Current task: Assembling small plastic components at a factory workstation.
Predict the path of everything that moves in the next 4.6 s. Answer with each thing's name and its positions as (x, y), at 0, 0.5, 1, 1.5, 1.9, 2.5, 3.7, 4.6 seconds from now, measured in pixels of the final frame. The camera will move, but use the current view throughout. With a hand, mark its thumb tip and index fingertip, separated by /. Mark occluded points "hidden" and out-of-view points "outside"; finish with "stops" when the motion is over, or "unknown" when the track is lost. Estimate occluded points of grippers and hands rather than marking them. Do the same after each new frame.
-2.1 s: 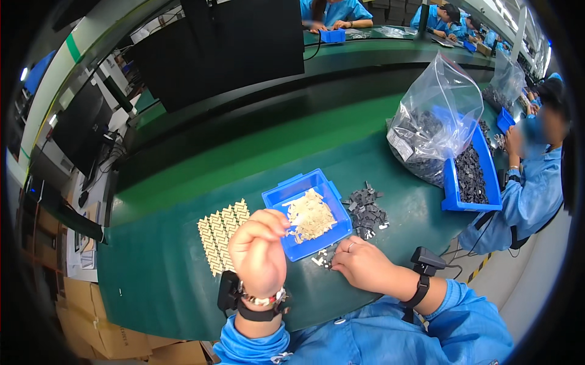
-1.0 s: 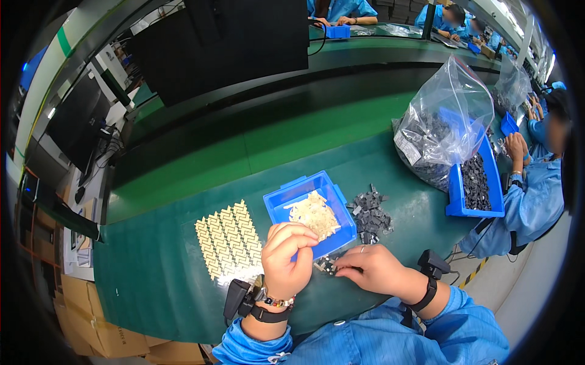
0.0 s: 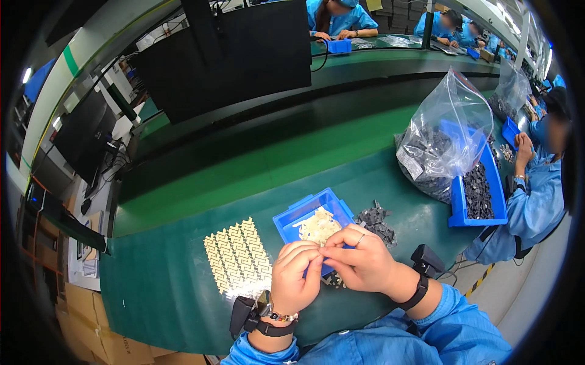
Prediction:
small black adhesive pad with cream backing: (322, 246) (325, 252) (326, 253) (321, 250) (325, 253) (325, 253) (332, 258) hidden
left hand: (319, 255)/(322, 253) (324, 258)/(325, 253) (320, 257)/(321, 257) (314, 251)/(316, 251) (316, 252)/(315, 250) (320, 253)/(320, 253) (321, 263)/(323, 266) (305, 252)/(306, 239)
right hand: (327, 261)/(321, 251) (333, 260)/(328, 253) (335, 259)/(329, 252) (336, 247)/(328, 238) (336, 252)/(333, 251) (335, 254)/(328, 252) (345, 269)/(336, 264) (383, 219)/(382, 209)

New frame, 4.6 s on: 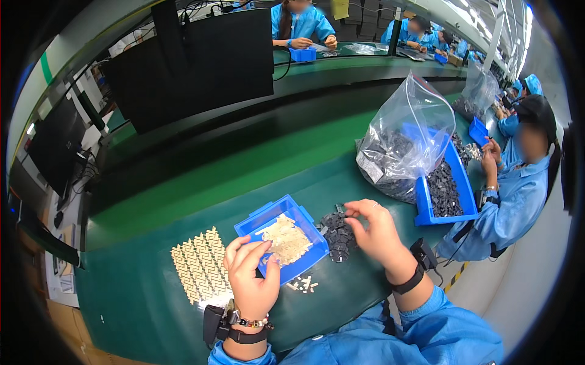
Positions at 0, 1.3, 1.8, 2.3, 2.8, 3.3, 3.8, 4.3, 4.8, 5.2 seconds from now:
small dark gray plastic part: (341, 212) (297, 275) (303, 264) (302, 265) (305, 270) (305, 274) (306, 277) (306, 283) (318, 292) hidden
left hand: (270, 259)/(270, 246) (296, 279)/(293, 268) (293, 270)/(295, 264) (295, 271)/(296, 265) (299, 274)/(298, 268) (299, 276)/(298, 269) (301, 280)/(301, 276) (305, 288)/(300, 282) (313, 294)/(307, 292) (282, 272)/(283, 270)
right hand: (347, 223)/(345, 213) (304, 269)/(316, 244) (310, 270)/(310, 268) (310, 270)/(309, 265) (309, 271)/(310, 269) (308, 274)/(311, 274) (311, 273)/(314, 270) (315, 289)/(309, 282) (321, 300)/(309, 289) (433, 197)/(436, 189)

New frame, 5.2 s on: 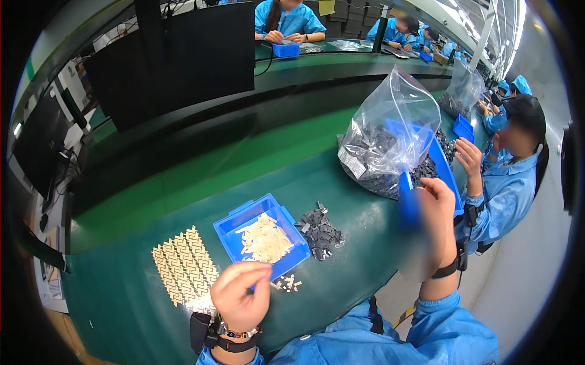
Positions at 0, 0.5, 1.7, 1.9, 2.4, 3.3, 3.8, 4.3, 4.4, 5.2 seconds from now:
small black adhesive pad with cream backing: hidden hidden (281, 265) (278, 262) (270, 261) (269, 261) (266, 257) (266, 250) (266, 251) (278, 245)
left hand: (264, 273)/(265, 271) (243, 256)/(244, 249) (287, 275)/(278, 264) (280, 271)/(276, 264) (271, 269)/(271, 265) (265, 263)/(264, 260) (260, 259)/(258, 258) (263, 260)/(263, 255) stops
right hand: (417, 192)/(420, 184) (315, 283)/(311, 276) (282, 268)/(282, 264) (279, 269)/(277, 262) (283, 268)/(272, 261) (285, 253)/(279, 248) (272, 261)/(268, 259) (271, 258)/(270, 257) (271, 259)/(270, 258) (287, 257)/(287, 255)

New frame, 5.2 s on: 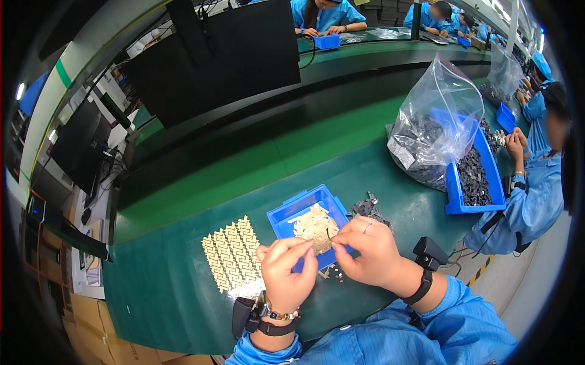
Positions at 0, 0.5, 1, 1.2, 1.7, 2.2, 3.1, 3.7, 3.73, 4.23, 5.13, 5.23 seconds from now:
small black adhesive pad with cream backing: (328, 234) (319, 241) (341, 260) (340, 251) (337, 227) (334, 201) hidden hidden hidden hidden hidden hidden
small dark gray plastic part: hidden hidden hidden hidden (373, 201) (330, 258) (328, 253) (329, 254) (329, 254) (328, 255) (326, 257) (328, 263)
left hand: (310, 251)/(311, 242) (319, 256)/(321, 247) (329, 268)/(335, 262) (325, 261)/(331, 256) (319, 257)/(323, 250) (326, 259)/(328, 252) (320, 259)/(319, 252) (321, 259)/(320, 255) (321, 259)/(320, 255) (320, 258)/(320, 254) (326, 263)/(322, 261) (325, 268)/(323, 263)
right hand: (336, 246)/(337, 244) (332, 256)/(324, 249) (342, 264)/(342, 262) (378, 219)/(376, 208) (377, 202)/(372, 180) (334, 262)/(335, 202) (338, 257)/(333, 252) (336, 255)/(332, 253) (336, 256)/(332, 254) (336, 256)/(332, 256) (334, 256)/(333, 241) (334, 264)/(332, 246)

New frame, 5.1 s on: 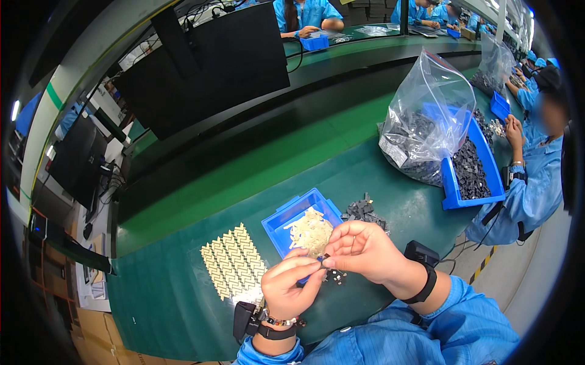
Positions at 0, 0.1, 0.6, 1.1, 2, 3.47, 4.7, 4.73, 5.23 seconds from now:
small dark gray plastic part: (321, 261) (323, 267) (325, 277) (374, 242) hidden hidden hidden hidden hidden
left hand: (322, 267)/(318, 265) (321, 271)/(319, 268) (323, 283)/(311, 268) (308, 269)/(303, 256) (295, 249)/(291, 243) (298, 247)/(297, 243) (304, 248)/(302, 245) stops
right hand: (329, 260)/(328, 245) (329, 268)/(326, 250) (334, 291)/(328, 283) (362, 243)/(361, 238) (343, 285)/(340, 275) (344, 288)/(340, 273) (348, 285)/(346, 272) (350, 284)/(348, 272) (353, 279)/(353, 275)

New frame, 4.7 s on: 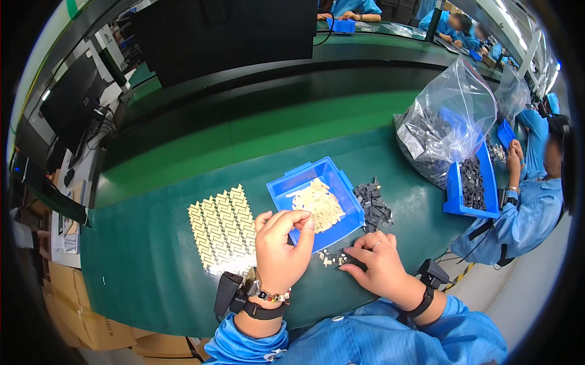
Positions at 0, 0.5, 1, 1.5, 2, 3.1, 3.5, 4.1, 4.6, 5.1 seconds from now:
small black adhesive pad with cream backing: hidden (342, 261) (343, 255) (340, 250) (340, 255) (324, 229) (323, 227) (316, 225) (321, 228) (323, 226)
left hand: (309, 222)/(308, 217) (310, 222)/(309, 217) (321, 233)/(321, 230) (332, 253)/(332, 253) (334, 260)/(336, 258) (317, 231)/(319, 239) (314, 230)/(319, 236) (309, 227)/(312, 233) (311, 228)/(315, 229) (314, 228)/(314, 227)
right hand: (343, 269)/(344, 255) (348, 264)/(348, 260) (347, 256)/(346, 252) (342, 259)/(341, 244) (347, 252)/(337, 243) (336, 240)/(331, 231) (334, 240)/(329, 231) (340, 226)/(334, 216) (333, 229)/(329, 225) (332, 229)/(331, 227)

